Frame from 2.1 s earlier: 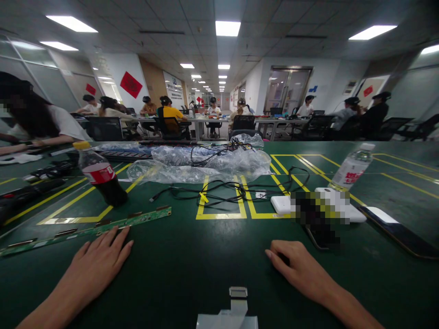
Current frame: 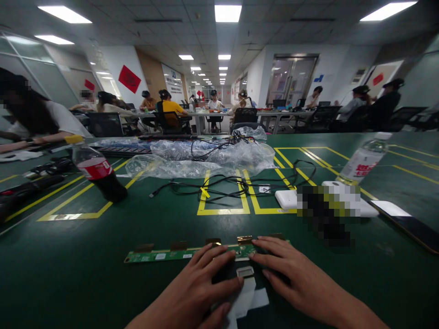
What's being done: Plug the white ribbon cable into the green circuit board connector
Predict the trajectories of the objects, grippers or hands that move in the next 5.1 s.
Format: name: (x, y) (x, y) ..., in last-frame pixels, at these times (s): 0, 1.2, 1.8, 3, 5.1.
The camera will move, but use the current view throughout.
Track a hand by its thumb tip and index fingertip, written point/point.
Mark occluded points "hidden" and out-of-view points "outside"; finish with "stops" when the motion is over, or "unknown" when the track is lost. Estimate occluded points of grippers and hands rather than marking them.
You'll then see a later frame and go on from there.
long green circuit board: (208, 253) (208, 253) (208, 252) (209, 253) (92, 233)
white ribbon cable: (241, 302) (233, 294) (233, 292) (232, 292) (109, 265)
left hand: (217, 303)/(245, 285) (217, 300)/(241, 268) (215, 301)/(242, 270) (216, 296)/(239, 271) (107, 248)/(116, 229)
right hand: (266, 274)/(248, 258) (269, 281)/(248, 268) (268, 283)/(247, 269) (269, 284)/(248, 268) (276, 248)/(264, 244)

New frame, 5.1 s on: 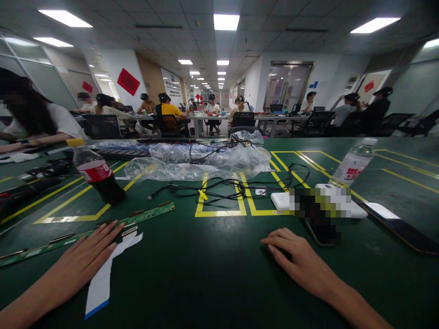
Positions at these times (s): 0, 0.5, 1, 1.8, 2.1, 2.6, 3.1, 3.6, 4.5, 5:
long green circuit board: (93, 234) (85, 234) (85, 234) (85, 234) (90, 233) (160, 241) (200, 247) (205, 244) (206, 243) (209, 239)
white ribbon cable: (106, 267) (103, 265) (188, 290) (234, 308) (234, 308) (234, 308) (234, 308) (235, 307) (228, 283) (227, 280)
left hand: (105, 250)/(114, 231) (100, 250)/(113, 235) (177, 302)/(202, 271) (191, 263)/(201, 241) (138, 230)/(131, 220) (187, 261)/(190, 239) (216, 283)/(231, 256) (220, 287)/(238, 273) (218, 280)/(237, 260) (215, 281)/(234, 259)
right hand: (270, 247)/(259, 244) (270, 247)/(258, 244) (268, 248)/(257, 245) (268, 248)/(257, 244) (268, 248)/(257, 245) (268, 248)/(257, 245) (267, 250)/(254, 245) (259, 269)/(242, 253) (261, 276)/(240, 262) (262, 275)/(241, 259)

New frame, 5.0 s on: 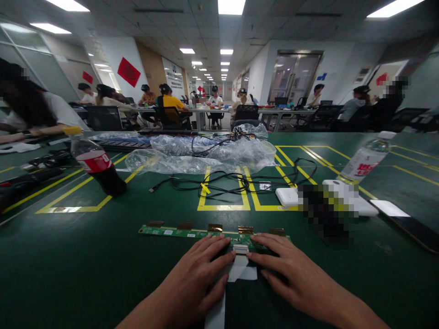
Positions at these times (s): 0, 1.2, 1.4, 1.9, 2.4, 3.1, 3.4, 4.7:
long green circuit board: (214, 236) (215, 236) (215, 236) (214, 236) (211, 238) (175, 231) (107, 224) (89, 227)
white ribbon cable: (231, 276) (231, 276) (230, 276) (232, 275) (231, 276) (183, 266) (110, 261) (166, 268)
left hand: (219, 276)/(238, 255) (221, 281)/(238, 254) (221, 281)/(239, 255) (223, 278)/(239, 255) (221, 277)/(238, 256) (183, 260)/(193, 241) (121, 237)/(133, 223) (154, 296)/(173, 267)
right hand: (268, 272)/(246, 255) (268, 273)/(247, 254) (268, 273)/(247, 254) (267, 271)/(246, 253) (266, 271)/(245, 254) (271, 254)/(257, 244) stops

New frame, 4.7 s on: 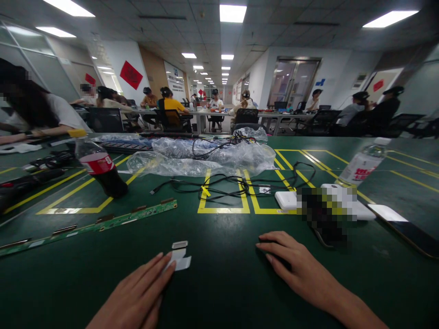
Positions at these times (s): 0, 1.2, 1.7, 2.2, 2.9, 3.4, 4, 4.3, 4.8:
long green circuit board: (93, 228) (96, 228) (158, 241) (212, 241) (215, 238) stops
white ribbon cable: (167, 270) (238, 313) (238, 313) (238, 313) (238, 303) (226, 278) stops
left hand: (154, 299)/(174, 269) (113, 248)/(119, 226) (158, 272)/(171, 246) (216, 266)/(232, 246) (225, 293)/(247, 274) (216, 275)/(237, 253) stops
right hand: (270, 256)/(256, 248) (271, 256)/(258, 249) (271, 255)/(257, 247) (271, 258)/(255, 250) (265, 274)/(250, 253) (268, 281)/(249, 255) stops

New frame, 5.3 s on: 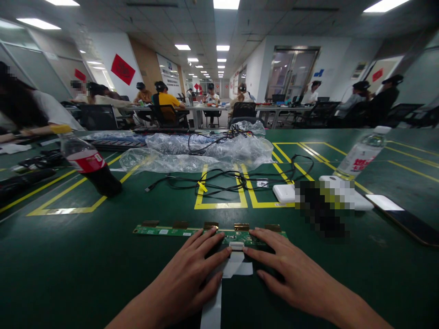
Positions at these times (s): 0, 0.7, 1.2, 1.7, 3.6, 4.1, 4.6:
long green circuit board: (210, 235) (210, 235) (185, 238) (104, 230) (95, 228) (95, 228) (111, 249)
white ribbon cable: (225, 271) (225, 271) (200, 271) (111, 262) hidden (237, 314) (237, 314)
left hand: (213, 273)/(233, 251) (214, 269)/(233, 249) (193, 276)/(208, 246) (121, 240)/(125, 229) unknown

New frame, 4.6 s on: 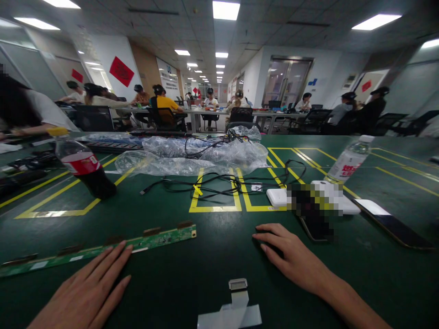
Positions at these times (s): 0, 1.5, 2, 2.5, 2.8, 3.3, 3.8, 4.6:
long green circuit board: (104, 251) (196, 242) stops
white ribbon cable: (228, 316) (241, 314) (222, 281) (218, 281) stops
left hand: (126, 280)/(131, 248) (219, 304)/(240, 293) (209, 280)/(231, 260) (207, 278)/(230, 259) (207, 279)/(230, 260) (207, 277)/(225, 262) (206, 281)/(225, 260) (209, 278)/(225, 245)
right hand: (264, 246)/(253, 238) (255, 270)/(239, 252) (257, 274)/(237, 251) (256, 280)/(236, 256) stops

